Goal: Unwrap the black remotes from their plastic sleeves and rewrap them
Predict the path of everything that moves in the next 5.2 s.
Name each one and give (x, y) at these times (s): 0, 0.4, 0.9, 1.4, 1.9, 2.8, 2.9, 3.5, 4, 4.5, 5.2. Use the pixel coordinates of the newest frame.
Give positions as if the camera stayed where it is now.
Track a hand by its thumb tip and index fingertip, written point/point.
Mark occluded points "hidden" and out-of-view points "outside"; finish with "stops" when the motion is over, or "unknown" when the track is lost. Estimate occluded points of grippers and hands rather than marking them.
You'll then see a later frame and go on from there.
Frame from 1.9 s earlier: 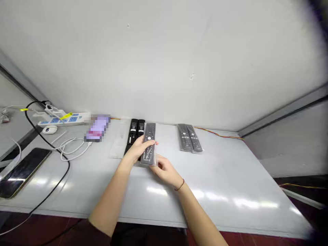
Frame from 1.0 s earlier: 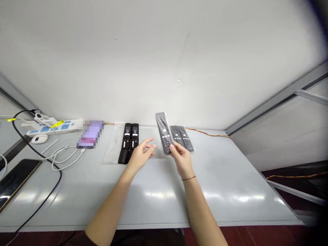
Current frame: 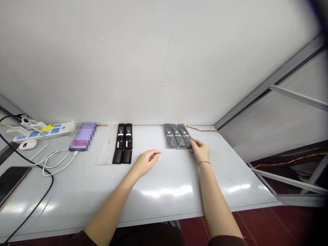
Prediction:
black remote: (129, 137) (129, 137) (129, 137) (131, 137) (136, 141) (132, 141) (133, 141) (136, 141) (133, 143) (134, 141) (144, 140)
black battery cover: (127, 156) (127, 156) (127, 156) (128, 161) (131, 170) (133, 153) (133, 153) (135, 153) hidden hidden hidden
left hand: (159, 155)/(162, 154) (157, 155)/(161, 154) (117, 137)/(120, 134) (132, 138)/(129, 139) (138, 144)/(136, 139) (130, 135)/(137, 133) (130, 135)/(138, 134) (135, 136)/(139, 133) (131, 135)/(126, 130) (124, 133)/(125, 135) (144, 144)/(139, 134)

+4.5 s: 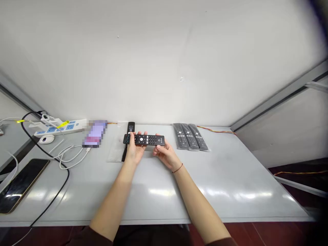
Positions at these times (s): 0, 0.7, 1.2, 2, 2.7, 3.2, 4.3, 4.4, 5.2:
black remote: (145, 140) (155, 140) (161, 142) (147, 142) (154, 143) (151, 145) (158, 185) (155, 184) (147, 157)
clear plastic sleeve: (117, 143) (117, 143) (117, 143) (117, 143) (119, 140) (119, 142) (138, 142) (138, 141) (142, 140)
left hand: (134, 132)/(136, 133) (155, 144)/(149, 133) (163, 151)/(156, 133) (141, 136)/(143, 132) (117, 141)/(113, 138) (115, 133)/(114, 133) (141, 140)/(142, 135) (141, 140)/(143, 135) (144, 135)/(149, 136)
right hand: (157, 146)/(155, 136) (168, 136)/(163, 138) (170, 137)/(162, 138) (150, 154)/(152, 146) (148, 151)/(153, 144) (146, 155)/(151, 146) (152, 197)/(157, 177) (151, 198)/(155, 177) (151, 183)/(156, 160)

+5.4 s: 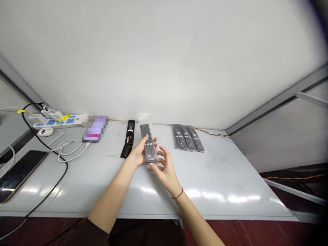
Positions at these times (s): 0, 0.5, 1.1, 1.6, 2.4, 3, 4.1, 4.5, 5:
black remote: (148, 143) (149, 135) (142, 137) (144, 137) (140, 137) (145, 140) (160, 140) (182, 135) (206, 138)
clear plastic sleeve: (147, 138) (150, 136) (144, 145) (146, 145) (142, 144) (145, 143) (159, 140) (181, 135) (206, 138)
left hand: (149, 136)/(157, 139) (149, 135)/(154, 139) (136, 131)/(145, 130) (140, 133)/(146, 131) (141, 133)/(143, 131) (148, 136)/(148, 136) (157, 149)/(157, 148) (160, 148)/(160, 146) (165, 149)/(168, 146)
right hand: (150, 163)/(158, 147) (149, 158)/(146, 148) (146, 160)/(143, 152) (148, 158)/(146, 155) (155, 159)/(147, 159) (146, 165)/(142, 168) (156, 152)/(154, 146) (181, 144)/(178, 141) (209, 142)/(206, 144)

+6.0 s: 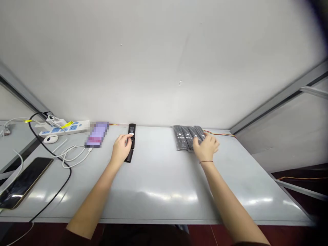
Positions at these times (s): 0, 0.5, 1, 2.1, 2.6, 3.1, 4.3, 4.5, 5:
black remote: (132, 136) (131, 136) (137, 142) (145, 140) (147, 141) (143, 138) (156, 140) (158, 142) (152, 136)
black battery cover: (129, 156) (126, 157) (131, 165) (143, 151) (145, 151) hidden hidden hidden hidden
left hand: (130, 139)/(133, 136) (134, 134)/(130, 135) (141, 141)/(137, 137) (143, 135)/(147, 134) (146, 137)/(150, 137) (142, 136)/(139, 131) (158, 146)/(153, 135) (161, 148)/(155, 135) (150, 141)/(149, 140)
right hand: (195, 138)/(201, 133) (124, 162)/(126, 151) (130, 172)/(129, 159) (144, 159)/(145, 143) (145, 159)/(148, 141) (146, 153)/(145, 138) (164, 134)/(158, 136) (164, 134)/(159, 137) (161, 141)/(164, 140)

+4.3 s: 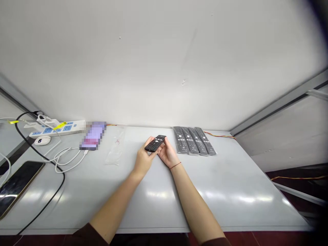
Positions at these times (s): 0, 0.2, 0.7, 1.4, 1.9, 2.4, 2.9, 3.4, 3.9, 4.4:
black remote: (156, 143) (158, 144) (152, 138) (150, 146) (153, 148) (151, 154) (151, 160) (151, 174) stops
clear plastic sleeve: (115, 146) (115, 146) (115, 146) (115, 146) (116, 145) (126, 142) stops
left hand: (159, 149)/(153, 137) (161, 152)/(155, 138) (150, 143)/(149, 142) (146, 140)/(146, 135) (113, 143)/(111, 138) (127, 139)/(124, 137) unknown
right hand: (165, 136)/(158, 138) (164, 136)/(159, 138) (162, 144)/(165, 142) (146, 151)/(149, 145) (149, 151)/(153, 148) (147, 156)/(150, 152) (148, 164)/(148, 157) (151, 178)/(144, 170) (150, 176)/(143, 170) (150, 174)/(143, 167)

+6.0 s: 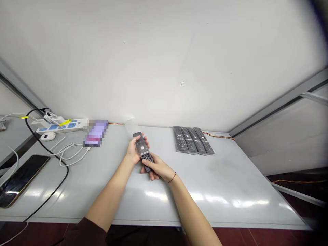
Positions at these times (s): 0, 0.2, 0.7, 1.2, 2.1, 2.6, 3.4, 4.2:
black remote: (143, 150) (142, 151) (141, 143) (138, 147) (143, 138) (146, 138) (139, 140) (138, 140)
clear plastic sleeve: (136, 137) (135, 137) (137, 138) (136, 142) (144, 144) (147, 144) (142, 147) (141, 146)
left hand: (141, 136)/(143, 134) (139, 136)/(142, 133) (141, 136)/(145, 136) (133, 133)/(139, 131) (139, 136)/(150, 138) (143, 137)/(151, 139) (136, 134)/(144, 135) (138, 134)/(142, 133)
right hand: (142, 161)/(144, 159) (145, 172)/(144, 164) (149, 150)/(149, 152) unknown

